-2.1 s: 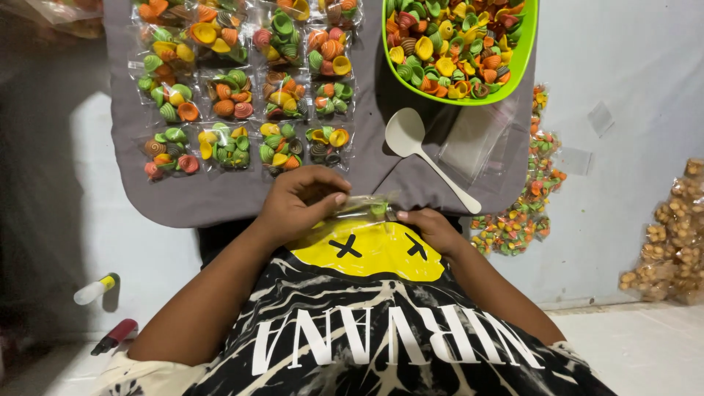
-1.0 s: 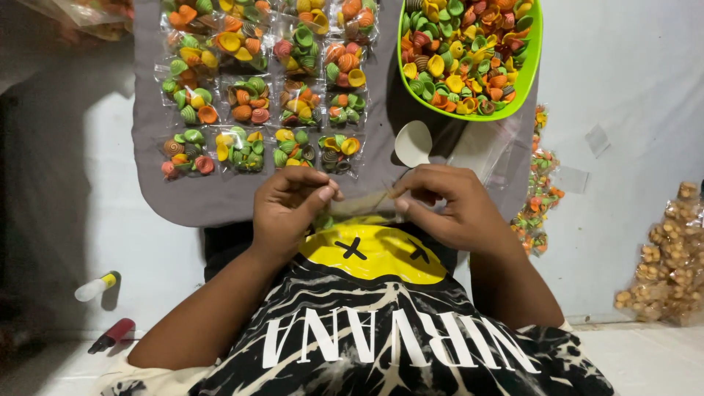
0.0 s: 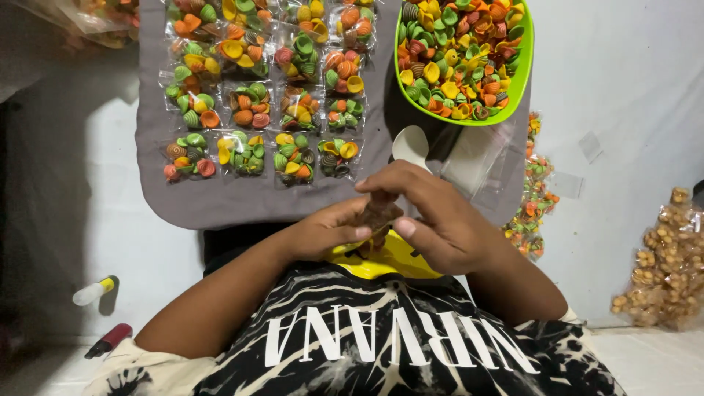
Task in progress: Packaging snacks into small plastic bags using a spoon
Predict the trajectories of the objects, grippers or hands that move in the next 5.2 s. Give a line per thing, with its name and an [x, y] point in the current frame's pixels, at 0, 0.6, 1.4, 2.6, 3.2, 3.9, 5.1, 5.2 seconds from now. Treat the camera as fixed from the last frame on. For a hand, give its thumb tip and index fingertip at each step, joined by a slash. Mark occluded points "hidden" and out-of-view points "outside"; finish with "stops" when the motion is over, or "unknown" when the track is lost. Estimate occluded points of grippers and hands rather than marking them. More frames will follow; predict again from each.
white plastic spoon: [415, 150] [428, 171] [467, 176] [510, 95] [506, 95] [469, 144] [535, 97] [533, 98]
small clear plastic bag: [372, 225] [334, 214] [353, 206] stops
left hand: [367, 233]/[391, 212] [332, 186]/[368, 168] [359, 210]/[388, 197] [358, 198]/[385, 196] [354, 191]/[383, 196] [355, 196]/[372, 197] [355, 180]/[396, 178] [357, 186]/[392, 182]
right hand: [402, 221]/[363, 186] [454, 215]/[471, 204] [540, 197]/[537, 201] [584, 108]/[567, 116] [574, 108]/[556, 119] [558, 153]/[535, 160] [601, 115]/[583, 119] [596, 113]/[575, 120]

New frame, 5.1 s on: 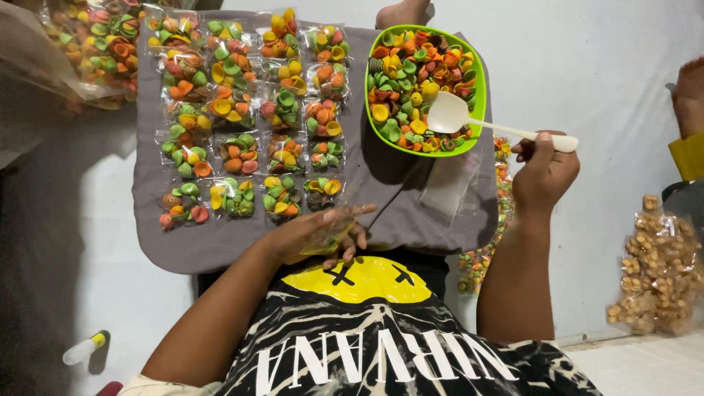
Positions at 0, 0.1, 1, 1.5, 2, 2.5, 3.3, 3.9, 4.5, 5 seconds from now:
white plastic spoon: [488, 125] [487, 126] [487, 126] [454, 163] [407, 199] [496, 138] [477, 124] [477, 126] [475, 132] [489, 125]
left hand: [335, 210]/[374, 206] [336, 217]/[371, 210] [343, 215]/[371, 206] [343, 218]/[368, 213] [347, 235]/[370, 213] [347, 243]/[368, 226] stops
right hand: [546, 136]/[532, 141] [541, 135]/[525, 143] [542, 140]/[526, 148] [525, 170]/[509, 171] [474, 212]/[459, 210] [556, 154]/[537, 161] [529, 146]/[515, 149] [529, 145]/[515, 150] [525, 155]/[509, 159] [547, 147]/[531, 154]

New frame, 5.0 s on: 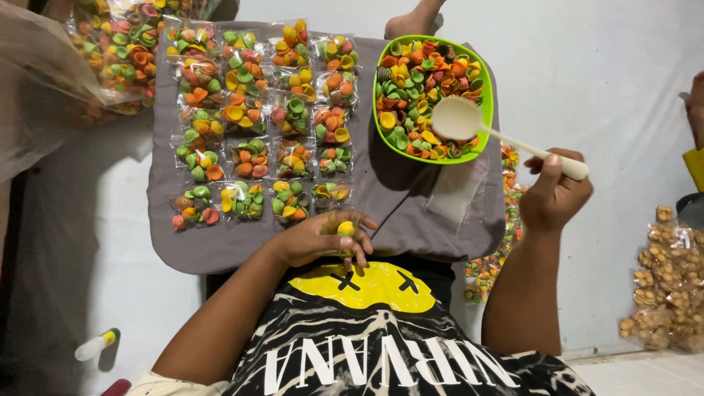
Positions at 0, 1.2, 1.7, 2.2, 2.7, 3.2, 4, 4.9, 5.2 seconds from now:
white plastic spoon: [497, 134] [501, 139] [491, 139] [502, 146] [452, 170] [412, 203] [524, 137] [496, 136] [495, 134]
right hand: [555, 156]/[539, 163] [552, 177]/[536, 174] [550, 156]/[536, 159] [570, 163]/[549, 168] [526, 172]/[511, 180] [477, 220]/[462, 216] [581, 173]/[561, 172] [549, 155]/[537, 159] [547, 157]/[532, 161]

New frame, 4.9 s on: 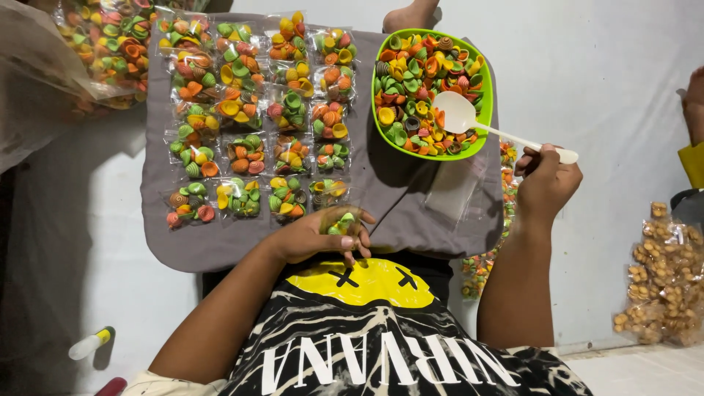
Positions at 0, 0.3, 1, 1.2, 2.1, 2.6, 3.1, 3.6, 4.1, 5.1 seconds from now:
white plastic spoon: [493, 130] [493, 128] [505, 129] [500, 129] [407, 181] [402, 199] [415, 200] [410, 206] [481, 129] [461, 134]
left hand: [353, 243]/[372, 225] [353, 243]/[371, 225] [351, 243]/[371, 224] [353, 242]/[371, 223] [351, 245]/[371, 211] [351, 248]/[369, 216] [350, 248]/[370, 210] [350, 250]/[369, 211] [349, 259]/[355, 242] [346, 248]/[368, 199]
right hand: [547, 150]/[534, 154] [545, 151]/[529, 156] [563, 148]/[550, 154] [555, 147]/[545, 152] [468, 181]/[453, 195] [466, 217]/[452, 215] [484, 229]/[469, 225] [481, 227]/[466, 224] [530, 166]/[512, 165] [356, 233]/[353, 225]

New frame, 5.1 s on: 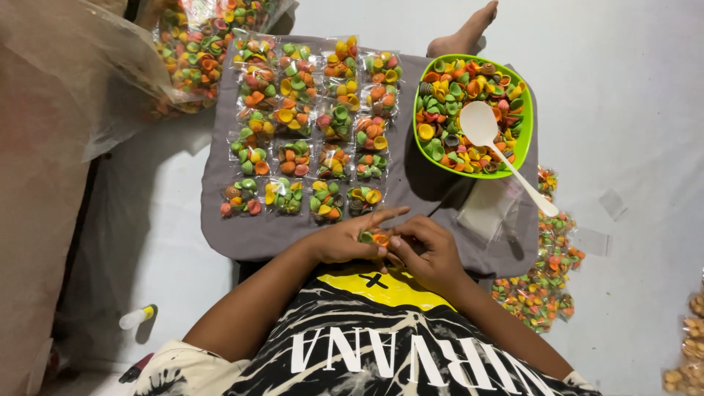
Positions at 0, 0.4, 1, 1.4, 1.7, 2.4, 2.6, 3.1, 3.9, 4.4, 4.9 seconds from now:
small clear plastic bag: [375, 238] [373, 236] [387, 238] [388, 241] [388, 255] [381, 274] [379, 277] [379, 279] [379, 267] [287, 187] [250, 154]
left hand: [380, 252]/[404, 209] [380, 245]/[400, 209] [385, 229]/[407, 215] [383, 226]/[405, 217] [382, 243]/[402, 236] [374, 256]/[384, 248] [366, 270]/[378, 264] [377, 294]/[384, 266] [378, 279]/[378, 257] [288, 194]/[278, 178] [243, 153]/[234, 153]
right hand: [390, 239]/[388, 230] [391, 231]/[391, 230] [406, 228]/[404, 229] [405, 230]/[405, 233] [409, 244]/[407, 239] [395, 256]/[386, 246] [395, 266]/[383, 255] [394, 291]/[381, 271] [392, 268]/[388, 258] [397, 253]/[389, 236] [401, 245]/[392, 236]

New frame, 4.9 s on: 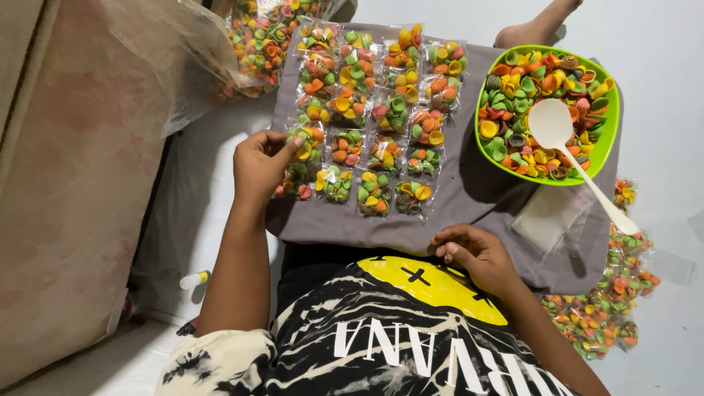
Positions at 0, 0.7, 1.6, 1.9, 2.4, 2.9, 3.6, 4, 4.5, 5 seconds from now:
small clear plastic bag: hidden hidden hidden hidden [547, 215] [547, 215] [547, 215] [549, 224] [449, 238] [440, 243]
left hand: [299, 140]/[291, 140] [294, 139]/[282, 127] [303, 139]/[287, 149] [309, 140]/[280, 145] [357, 210]/[333, 176] [411, 262]/[405, 228] [421, 278]/[418, 246] [414, 275]/[415, 247] [441, 234]/[450, 211] [441, 237]/[448, 236]
right hand: [447, 246]/[437, 236] [433, 241]/[427, 231] [435, 240]/[430, 232] [437, 238]/[431, 232] [519, 250]/[540, 219] [534, 252]/[535, 234] [553, 241]/[552, 233] [562, 249]/[562, 244] [464, 246]/[457, 240] [461, 249]/[462, 229]

